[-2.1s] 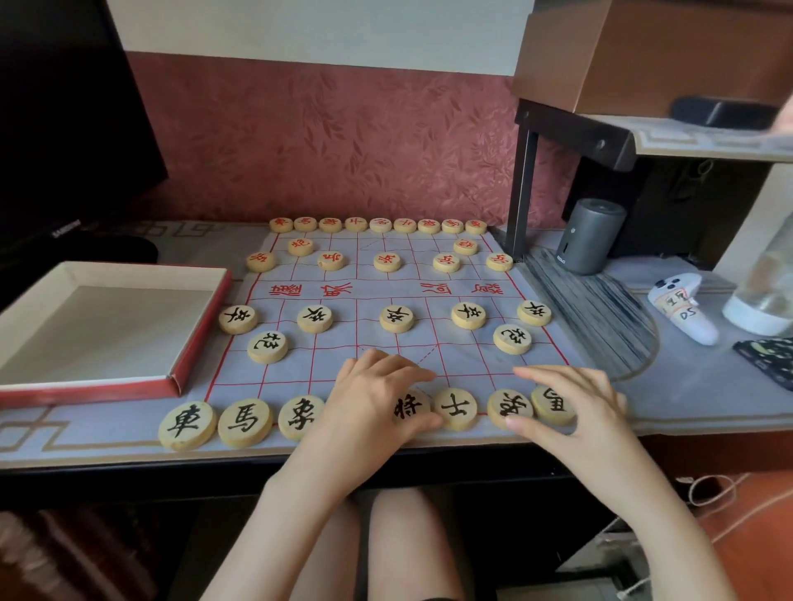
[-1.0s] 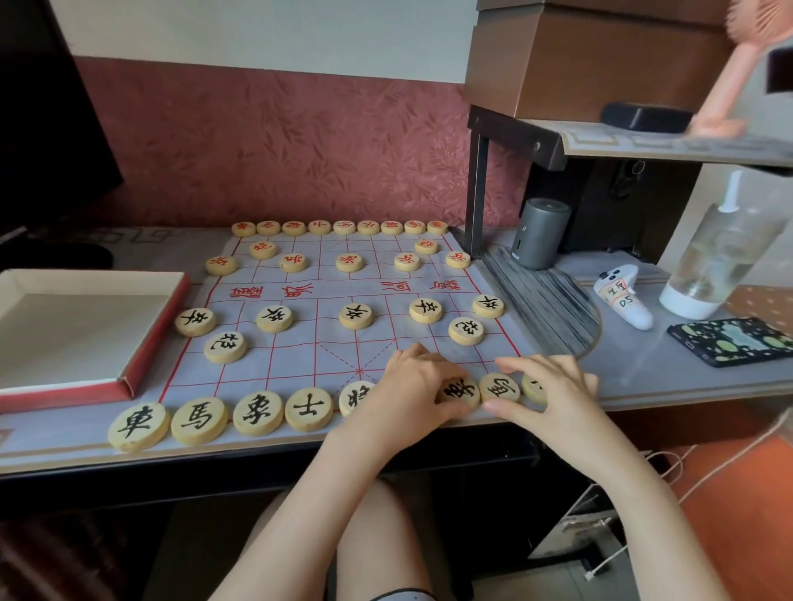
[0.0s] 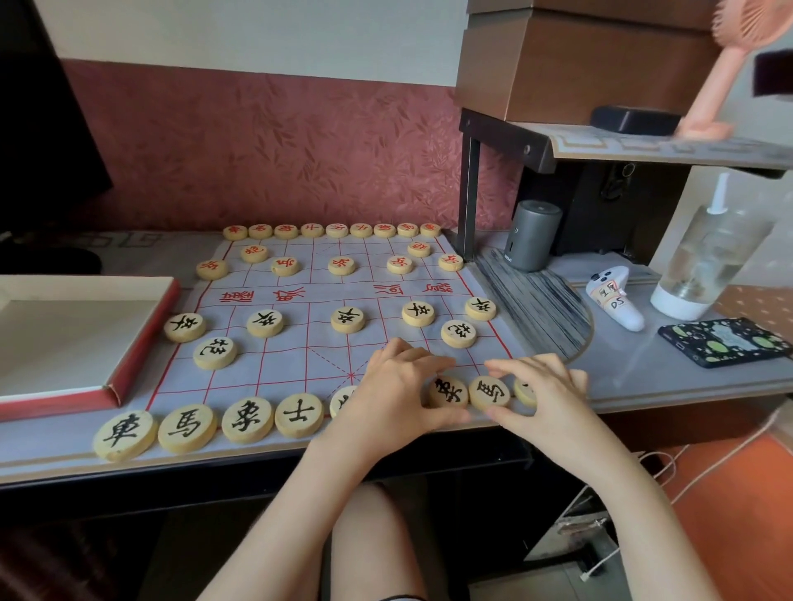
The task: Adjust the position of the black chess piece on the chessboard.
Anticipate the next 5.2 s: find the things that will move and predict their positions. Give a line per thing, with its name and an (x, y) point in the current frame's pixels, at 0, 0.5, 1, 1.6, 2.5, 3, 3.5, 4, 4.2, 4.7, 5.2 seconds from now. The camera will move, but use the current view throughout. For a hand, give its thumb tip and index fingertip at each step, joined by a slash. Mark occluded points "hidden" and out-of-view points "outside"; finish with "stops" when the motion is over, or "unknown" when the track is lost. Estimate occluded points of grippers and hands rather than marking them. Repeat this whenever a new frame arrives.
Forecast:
left hand: (472, 408)/(458, 349) (467, 403)/(459, 365) (466, 407)/(458, 365) (474, 398)/(471, 362) (485, 410)/(504, 383) (483, 413)/(502, 384) (482, 413)/(504, 384) (471, 407)/(458, 356) (477, 410)/(456, 362) (477, 408)/(458, 367) (453, 333)/(457, 320)
right hand: (481, 400)/(479, 359) (480, 401)/(477, 359) (478, 402)/(477, 363) (529, 401)/(526, 357) (532, 406)/(522, 359) (530, 410)/(524, 357) (514, 411)/(522, 367) (522, 407)/(525, 369) (516, 411)/(519, 366) (484, 413)/(482, 374) (498, 346)/(491, 326)

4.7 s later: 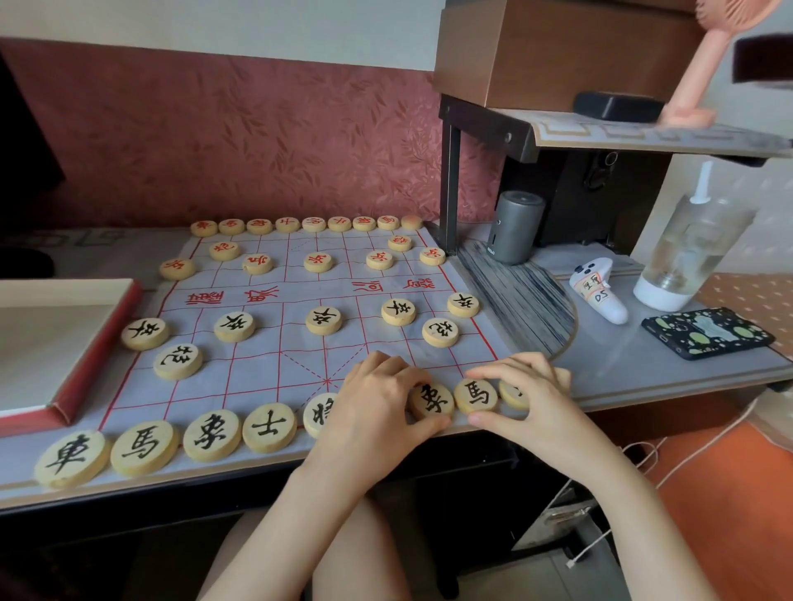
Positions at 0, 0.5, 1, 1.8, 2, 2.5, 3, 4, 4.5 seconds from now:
left hand: (459, 413)/(439, 369) (433, 333)/(438, 320) (440, 336)/(454, 311) (468, 338)/(450, 296) (453, 338)/(467, 304) (466, 349)/(445, 314) (457, 342)/(447, 313) (458, 344)/(443, 315) (407, 315)/(401, 301)
right hand: (467, 417)/(464, 376) (481, 345)/(474, 324) (456, 304)/(468, 286) (456, 294)/(459, 280) (444, 306)/(459, 292) (454, 307)/(455, 280) (463, 312)/(453, 285) (466, 309)/(453, 283) (434, 310)/(420, 283)

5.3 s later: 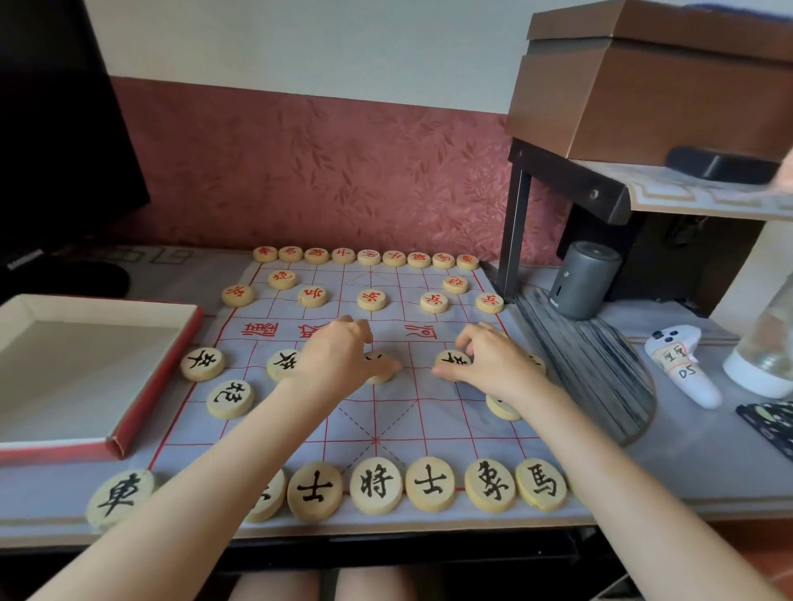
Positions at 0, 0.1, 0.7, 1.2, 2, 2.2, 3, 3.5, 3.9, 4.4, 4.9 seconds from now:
left hand: (396, 357)/(367, 337) (404, 358)/(363, 340) (385, 378)/(386, 329) (390, 369)/(374, 341) (384, 373)/(388, 339) (383, 375)/(387, 339) (387, 371)/(383, 336) (356, 358)/(358, 330) (231, 394)/(240, 365) (227, 406)/(248, 362) (254, 416)/(244, 371)
right hand: (429, 368)/(456, 347) (428, 369)/(457, 351) (436, 381)/(437, 335) (440, 380)/(437, 342) (440, 382)/(439, 342) (441, 380)/(439, 341) (443, 381)/(444, 340) (392, 362)/(389, 328) (296, 370)/(299, 335) (259, 373)/(295, 344) (312, 369)/(278, 337)

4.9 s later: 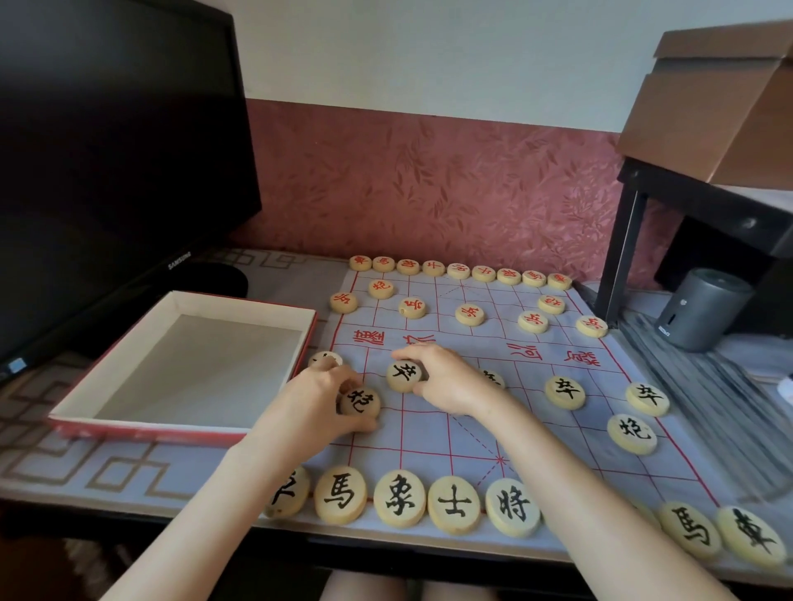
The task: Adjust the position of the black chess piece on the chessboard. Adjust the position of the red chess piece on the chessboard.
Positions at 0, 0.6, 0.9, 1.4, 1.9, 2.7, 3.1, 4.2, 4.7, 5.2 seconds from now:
left hand: (380, 423)/(365, 377) (363, 418)/(373, 374) (373, 423)/(369, 374) (374, 424)/(368, 374) (329, 386)/(329, 358) (291, 354)/(301, 336) (290, 351)/(299, 334) (338, 301)/(342, 283) (345, 313)/(352, 285) (358, 312)/(352, 290)
right hand: (423, 380)/(390, 346) (390, 386)/(400, 355) (396, 387)/(395, 350) (402, 386)/(392, 351) (351, 369)/(357, 341) (326, 375)/(316, 330) (316, 383)/(321, 344) (410, 310)/(405, 288) (389, 305)/(416, 286) (405, 316)/(400, 290)

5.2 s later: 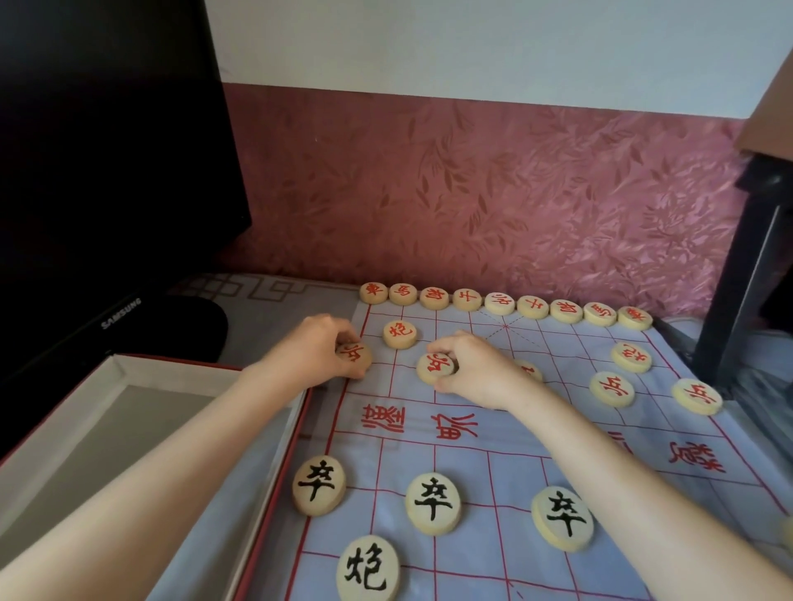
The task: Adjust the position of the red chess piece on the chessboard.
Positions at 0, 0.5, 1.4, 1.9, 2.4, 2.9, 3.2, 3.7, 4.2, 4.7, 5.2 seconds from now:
left hand: (368, 373)/(361, 338) (361, 374)/(369, 336) (354, 377)/(366, 331) (415, 353)/(421, 321) (538, 379)/(521, 342) (543, 385)/(529, 353) (539, 391)/(545, 347) (546, 377)/(508, 353) (549, 376)/(528, 354) (547, 377)/(531, 353) (547, 368)/(533, 340)
right hand: (433, 378)/(426, 338) (421, 382)/(429, 344) (430, 382)/(426, 342) (512, 364)/(499, 340) (612, 394)/(591, 356) (593, 390)/(620, 379) (593, 384)/(614, 356) (599, 397)/(596, 365) (590, 396)/(601, 371) (590, 393)/(603, 369) (628, 385)/(633, 353)

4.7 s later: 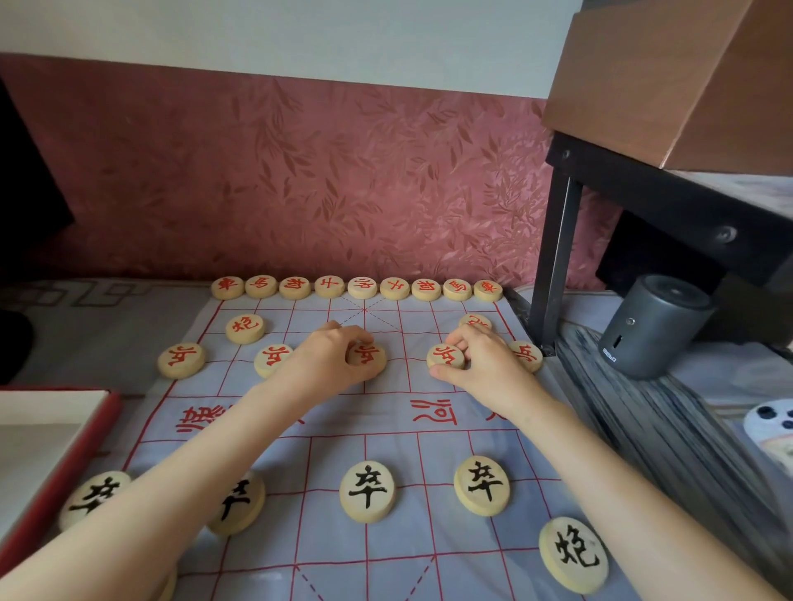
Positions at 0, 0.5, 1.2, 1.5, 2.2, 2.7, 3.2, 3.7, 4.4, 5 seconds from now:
red soldier chess piece: (527, 356) (525, 356) (523, 356) (523, 356) (523, 356) (526, 357) (527, 356) (528, 356) (515, 355) (500, 354)
left hand: (384, 355)/(376, 333) (385, 346)/(377, 320) (475, 331)/(484, 303) (474, 332)/(485, 309) (482, 339)/(479, 311) (483, 340)/(470, 312) (486, 343)/(468, 309) (478, 320)/(467, 290) (388, 321)/(389, 300) (186, 303)/(197, 288)
right hand: (429, 365)/(445, 341) (456, 353)/(467, 323) (522, 358)/(514, 325) (523, 365)/(515, 331) (516, 366)/(516, 343) (513, 364)/(526, 350) (512, 366)/(527, 337) (513, 362)/(522, 342) (468, 341)/(471, 323) (239, 321)/(264, 299)

